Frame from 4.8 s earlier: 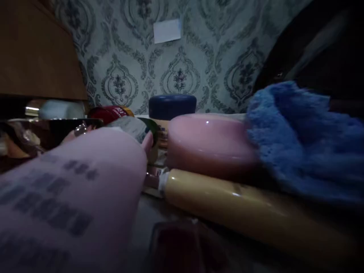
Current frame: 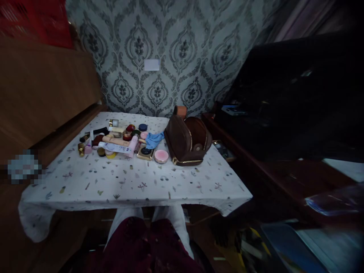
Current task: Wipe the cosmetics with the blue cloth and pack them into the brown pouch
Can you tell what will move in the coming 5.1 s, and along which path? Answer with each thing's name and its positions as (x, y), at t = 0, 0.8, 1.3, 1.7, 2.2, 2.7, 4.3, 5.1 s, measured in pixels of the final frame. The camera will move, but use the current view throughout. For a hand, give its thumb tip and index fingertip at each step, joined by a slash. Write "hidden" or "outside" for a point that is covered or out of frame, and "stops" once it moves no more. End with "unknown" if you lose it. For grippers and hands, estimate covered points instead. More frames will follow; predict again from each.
blue cloth: (154, 140) (154, 140) (157, 132) (167, 159) (144, 153) (136, 134) (135, 124) (144, 128)
square gold and black compact: (146, 152) (146, 152) (146, 152) (143, 152) hidden hidden hidden (115, 130)
pale pink tube: (134, 143) (134, 143) (134, 143) (134, 143) (120, 131) (108, 130) hidden hidden

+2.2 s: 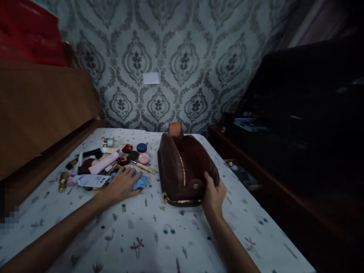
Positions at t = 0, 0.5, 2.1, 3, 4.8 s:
blue cloth: (139, 181) (131, 157) (131, 143) (140, 149) (71, 249)
pale pink tube: (105, 162) (93, 158) hidden hidden (88, 155)
left hand: (139, 186)/(141, 176) (136, 163)/(137, 152) (126, 145)/(132, 139) (135, 150)/(140, 144) (69, 229)/(90, 216)

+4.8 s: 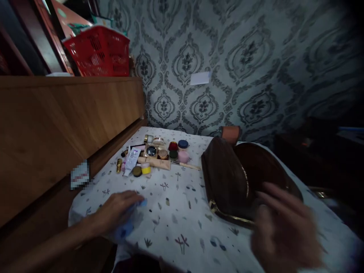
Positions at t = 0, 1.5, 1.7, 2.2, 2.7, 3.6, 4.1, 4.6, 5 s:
blue cloth: (129, 221) (142, 176) (153, 183) (160, 190) (177, 186) (173, 177) (161, 168) (159, 174) (157, 175)
white tube with purple print: (132, 160) (146, 155) (160, 161) (174, 183) (179, 186) (181, 179) (176, 176) stops
left hand: (131, 205)/(144, 201) (144, 159)/(144, 157) (155, 164)/(154, 161) (162, 199)/(166, 188) (174, 188)/(181, 185) (167, 178)/(173, 173) (163, 170)/(163, 162) (162, 170)/(162, 166) (162, 169)/(160, 164)
right hand: (257, 205)/(263, 188) (156, 168)/(152, 165) (159, 172)/(156, 169) (180, 194)/(181, 179) (183, 194)/(182, 187) (184, 183)/(184, 187) (188, 178)/(190, 188) (194, 176)/(190, 178) (192, 178)/(189, 178)

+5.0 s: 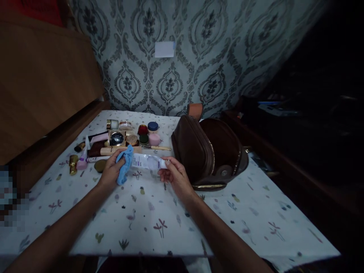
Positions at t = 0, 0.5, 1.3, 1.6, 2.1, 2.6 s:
blue cloth: (125, 165) (126, 166) (128, 168) (130, 167) (132, 168) (133, 169)
white tube with purple print: (147, 162) (147, 164) (147, 157) (185, 134) (238, 135) (256, 138)
right hand: (165, 160)/(161, 161) (159, 167)/(156, 164) (162, 171)/(155, 161) (203, 162)/(198, 147) (269, 150)/(263, 139) (275, 144)/(266, 137)

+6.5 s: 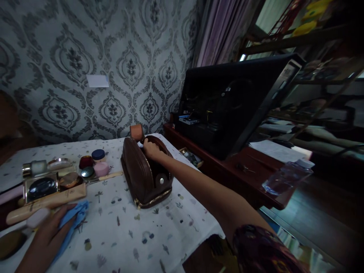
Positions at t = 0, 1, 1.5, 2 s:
right hand: (145, 151)/(145, 144) (144, 158)/(140, 153) unknown

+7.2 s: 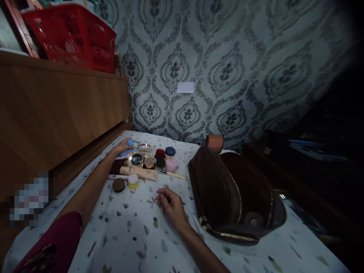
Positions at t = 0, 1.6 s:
blue cloth: (130, 143) (159, 188)
left hand: (136, 147)/(134, 142) (162, 189)/(170, 174)
right hand: (160, 195)/(156, 195) (164, 195)/(170, 178)

